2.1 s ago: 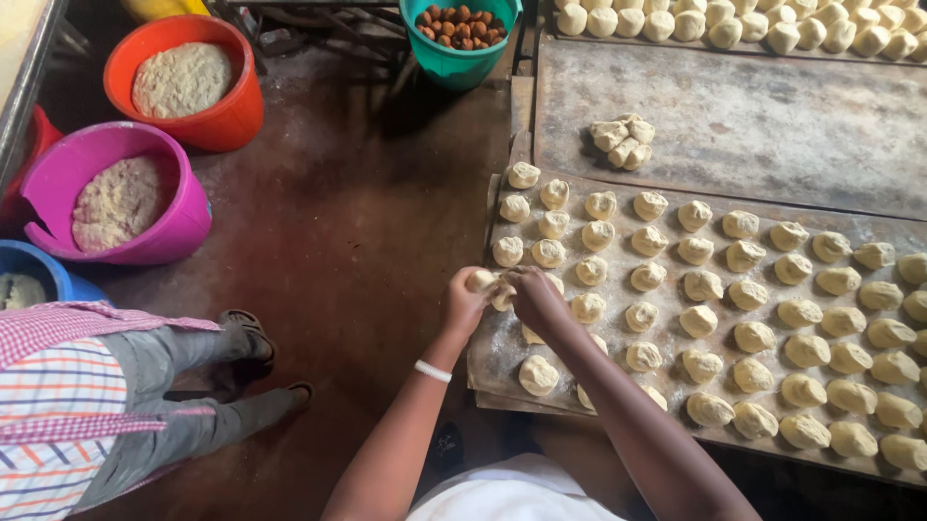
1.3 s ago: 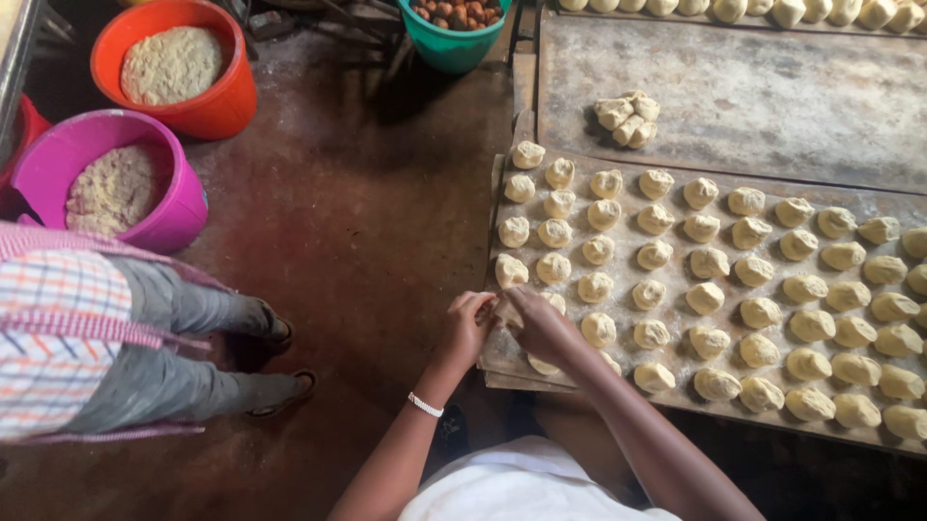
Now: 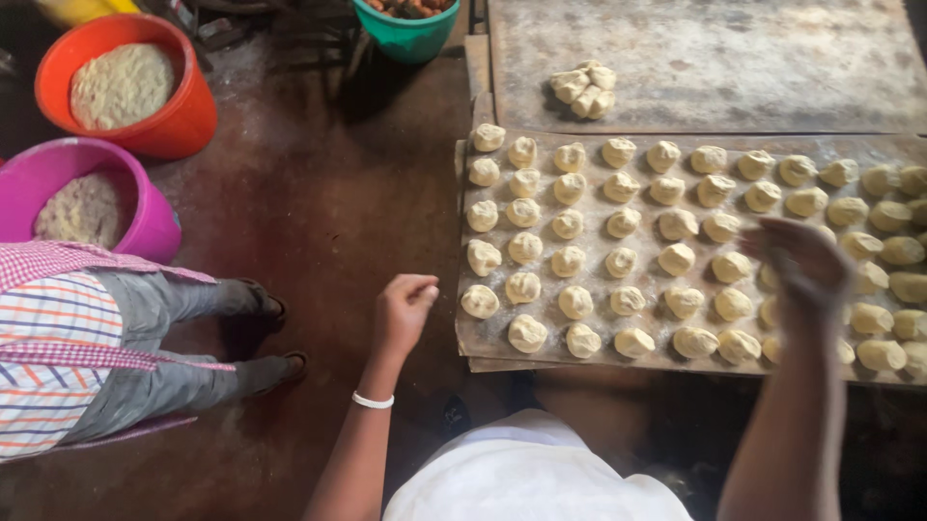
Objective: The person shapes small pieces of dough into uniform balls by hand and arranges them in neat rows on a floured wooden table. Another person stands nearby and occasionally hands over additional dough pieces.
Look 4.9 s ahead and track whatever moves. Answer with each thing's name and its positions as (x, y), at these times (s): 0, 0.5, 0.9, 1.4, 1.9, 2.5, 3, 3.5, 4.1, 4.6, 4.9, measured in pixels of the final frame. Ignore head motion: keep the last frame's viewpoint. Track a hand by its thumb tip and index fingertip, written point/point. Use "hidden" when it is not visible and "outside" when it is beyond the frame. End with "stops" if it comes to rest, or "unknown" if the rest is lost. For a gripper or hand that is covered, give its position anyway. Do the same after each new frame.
dough ball: (620, 262) (620, 262) (620, 262) (620, 262) (599, 277) stops
dough ball: (626, 301) (626, 301) (626, 301) (626, 301) (609, 314) stops
dough ball: (623, 223) (623, 223) (623, 223) (623, 223) (623, 223) (609, 235) stops
left hand: (434, 289)/(432, 279) (457, 278)/(441, 261) (486, 280)/(478, 268) (620, 299)/(613, 289) (620, 325)/(615, 308) (644, 324)/(630, 299) (591, 281)/(585, 276) (580, 245)/(567, 223) (574, 247)/(568, 221) (576, 241)/(570, 214) (579, 227)/(564, 210)
right hand: (761, 238)/(758, 224) outside outside (653, 277)/(639, 256) (619, 285)/(613, 285) (623, 245)/(611, 209) (632, 239)/(610, 229) (635, 196)/(604, 175) (631, 193)/(614, 181) (629, 201)/(607, 185) (616, 166)/(606, 139)

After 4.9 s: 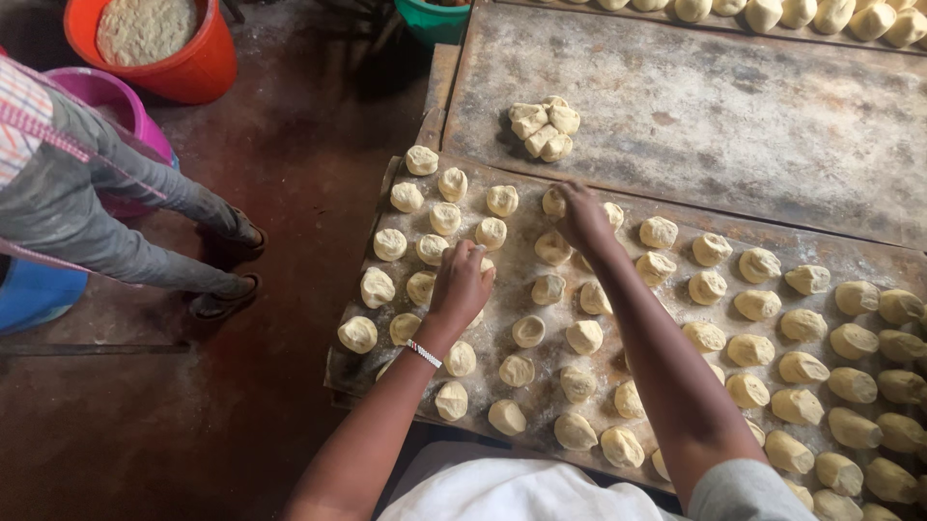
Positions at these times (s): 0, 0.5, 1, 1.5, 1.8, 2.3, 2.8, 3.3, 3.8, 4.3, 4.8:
dough ball: (503, 200) (503, 200) (503, 200) (503, 200) (500, 196) (504, 174) (509, 182) stops
left hand: (494, 273)/(483, 251) (468, 270)/(461, 253) (459, 276)/(453, 261) (463, 283)/(459, 269) (488, 274)/(481, 255) (474, 266)/(482, 246) (477, 263)/(481, 249) (484, 269)/(490, 249) (486, 287)/(483, 254) (479, 322)/(490, 299) (426, 305)/(422, 281)
right hand: (558, 217)/(554, 187) (571, 206)/(555, 183) (566, 202)/(559, 185) (560, 205)/(542, 190) (504, 197)/(478, 185) (509, 181)/(494, 174) (480, 236)/(462, 222) (492, 224)/(479, 222) (502, 251)/(491, 240) (521, 292)/(520, 284) (533, 294)/(532, 286)

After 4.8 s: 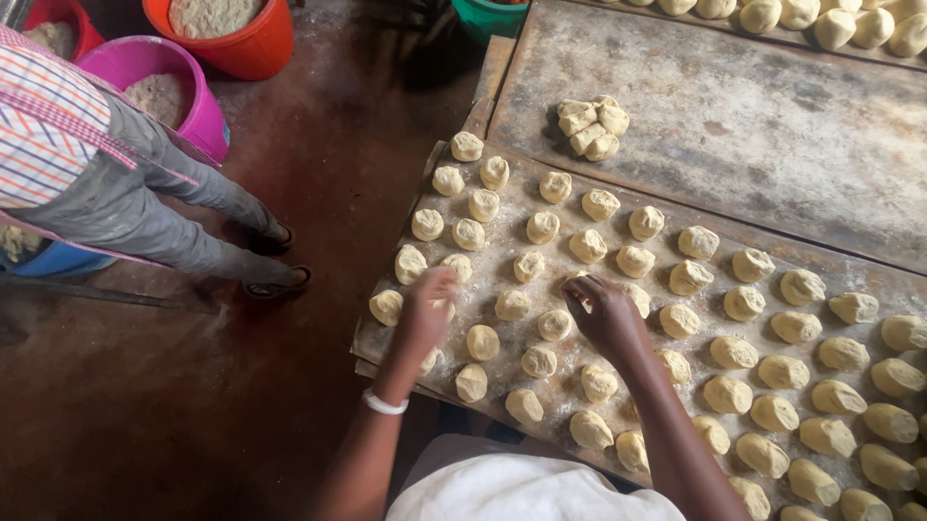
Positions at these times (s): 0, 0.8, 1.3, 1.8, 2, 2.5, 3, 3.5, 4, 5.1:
clump of dough pieces: (592, 126) (592, 126) (592, 126) (592, 126) (592, 126) (592, 126) (601, 127) (617, 144) (623, 144) (634, 154)
small dough piece: hidden hidden hidden hidden hidden hidden (644, 131) (646, 167) (696, 126) (556, 323)
left hand: (455, 293)/(454, 269) (429, 351)/(418, 323) (439, 306)/(431, 288) (460, 263)/(457, 248) (458, 264)/(453, 249) (441, 264)/(440, 250) (467, 241)/(470, 232) (522, 222)/(526, 214) (522, 224)/(529, 219) (482, 334)/(483, 319)
right hand: (564, 295)/(563, 287) (513, 271)/(514, 264) (558, 269)/(557, 262) (535, 269)/(533, 263) (560, 241)/(557, 238) (592, 147)/(607, 153) (640, 130)/(649, 125) (637, 162)/(643, 164) (691, 118)/(709, 94) (566, 321)/(557, 301)

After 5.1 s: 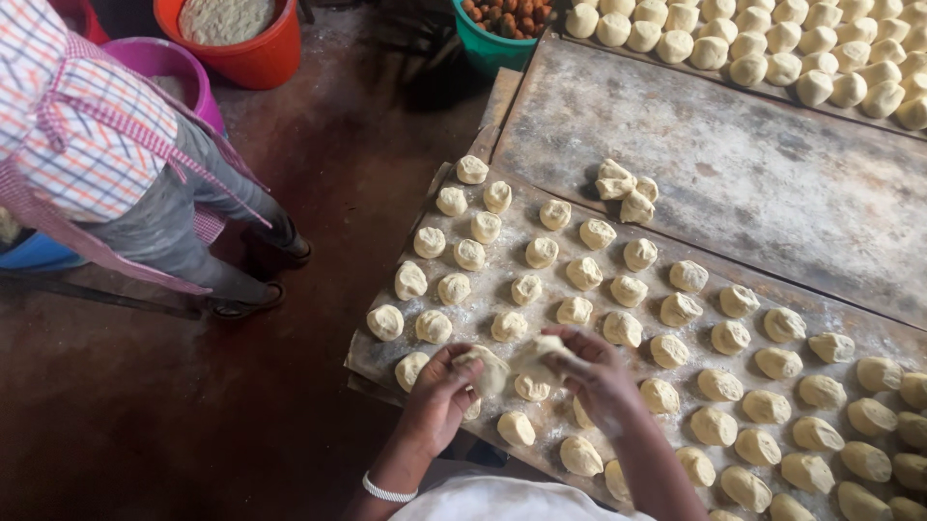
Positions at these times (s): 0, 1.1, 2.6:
small dough piece: (545, 356) (596, 492) (692, 215)
small dough piece: (482, 370) (547, 460) (492, 311)
left hand: (472, 363)/(473, 347) (569, 462)/(581, 445) (496, 319)/(505, 289)
right hand: (554, 355)/(546, 334) outside/(587, 461) (691, 214)/(714, 182)

